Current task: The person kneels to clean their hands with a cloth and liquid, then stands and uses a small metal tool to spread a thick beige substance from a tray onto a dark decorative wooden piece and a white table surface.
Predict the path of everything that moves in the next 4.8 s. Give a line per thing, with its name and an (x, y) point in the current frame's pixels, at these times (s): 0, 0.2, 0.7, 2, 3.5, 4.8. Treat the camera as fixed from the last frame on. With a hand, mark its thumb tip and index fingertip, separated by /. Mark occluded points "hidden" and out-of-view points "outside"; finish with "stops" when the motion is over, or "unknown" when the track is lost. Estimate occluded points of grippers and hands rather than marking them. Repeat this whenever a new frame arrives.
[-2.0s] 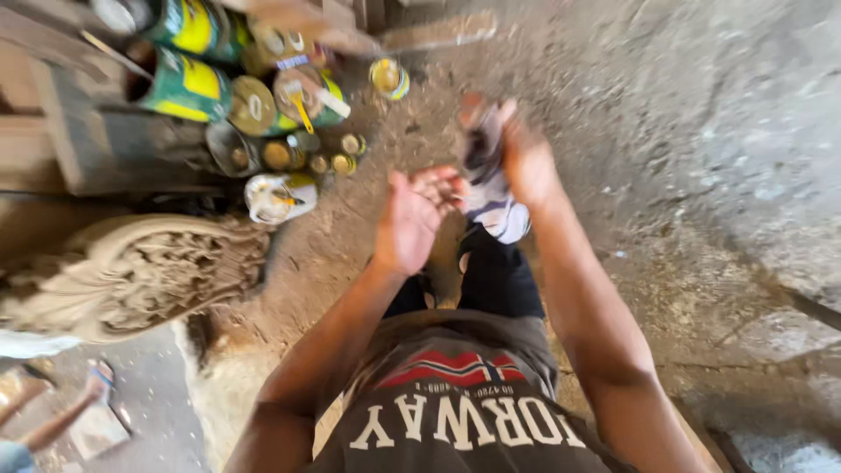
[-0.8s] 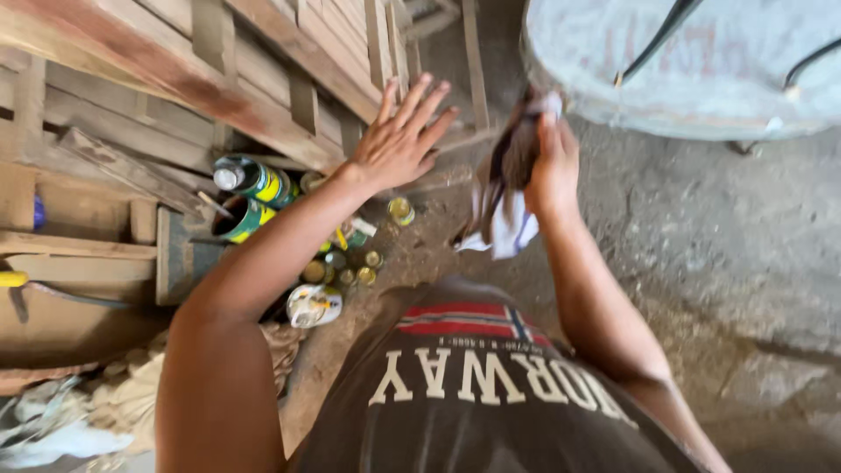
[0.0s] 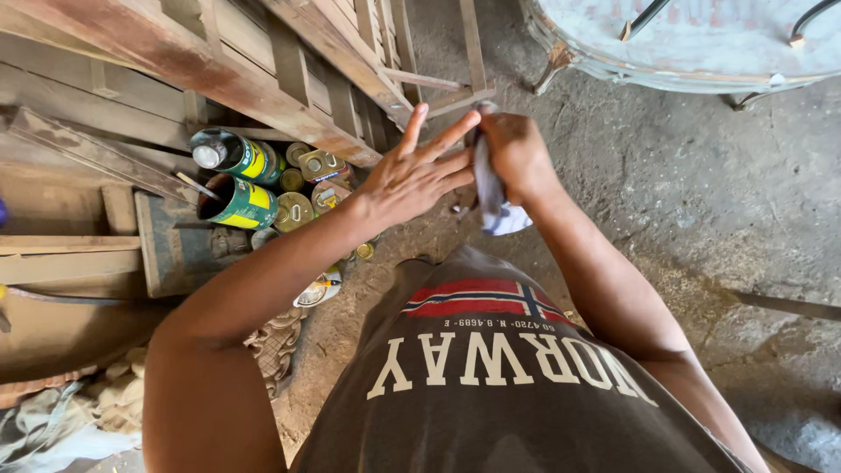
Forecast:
stained white and purple striped cloth: (493, 187) (523, 196) (506, 208) (532, 230) (520, 216) (381, 182)
left hand: (449, 176)/(483, 159) (465, 187)/(454, 107) (465, 201)/(502, 233) (506, 192)/(559, 198) (512, 182)/(541, 169) (400, 186)/(419, 191)
right hand: (494, 117)/(486, 119) (527, 149)/(504, 140) (501, 167)/(481, 177) (529, 192)/(510, 194) (490, 157)/(475, 166) (424, 224)/(409, 206)

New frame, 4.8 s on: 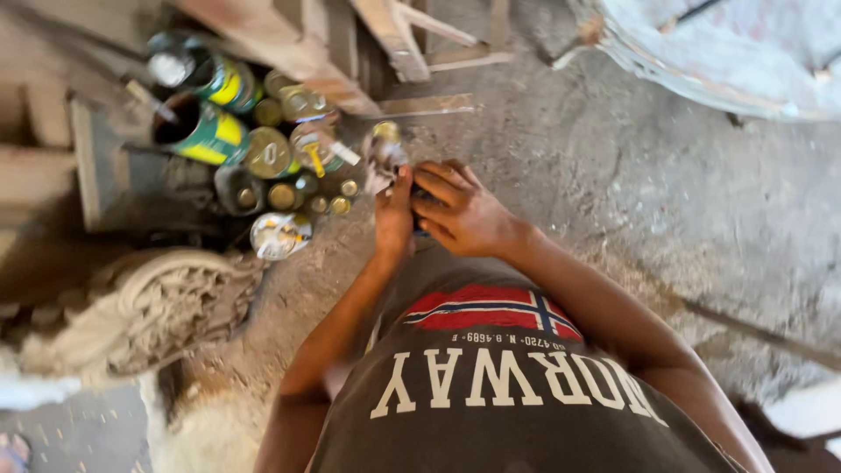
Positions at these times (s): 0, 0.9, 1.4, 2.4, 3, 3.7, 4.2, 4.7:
stained white and purple striped cloth: (385, 163) outside outside hidden hidden hidden hidden hidden
left hand: (404, 168)/(423, 175) outside outside outside outside outside outside outside
right hand: (429, 225)/(417, 202) (785, 85)/(783, 68) outside outside outside outside outside outside

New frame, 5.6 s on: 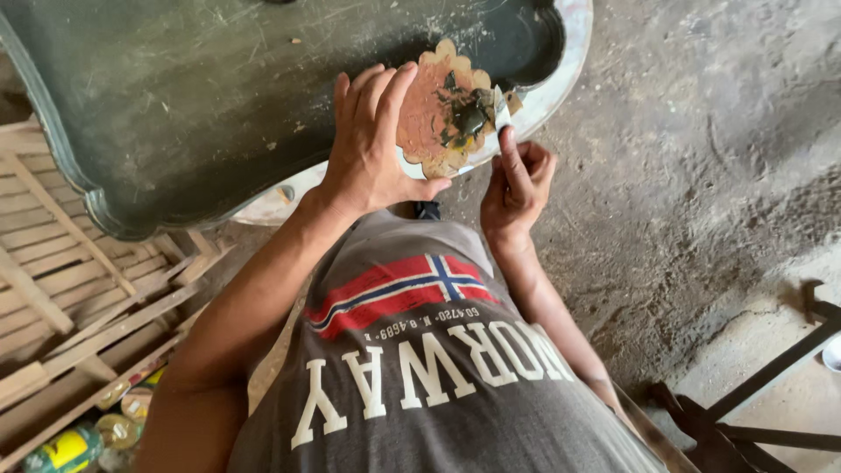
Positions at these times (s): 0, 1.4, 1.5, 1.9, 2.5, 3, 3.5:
small metal putty knife: (503, 121) (506, 166) (524, 178) (530, 162) (528, 166) (514, 153) (502, 150)
left hand: (442, 187)/(408, 71) (436, 185)/(405, 75) (433, 185)/(408, 80) (433, 182)/(413, 91) (435, 177)/(419, 96) stops
right hand: (504, 160)/(509, 134) (516, 187)/(518, 180) (534, 194)/(540, 181) (548, 182)/(547, 169) (549, 189)/(547, 169) (536, 179)/(533, 157) (526, 179)/(521, 160)

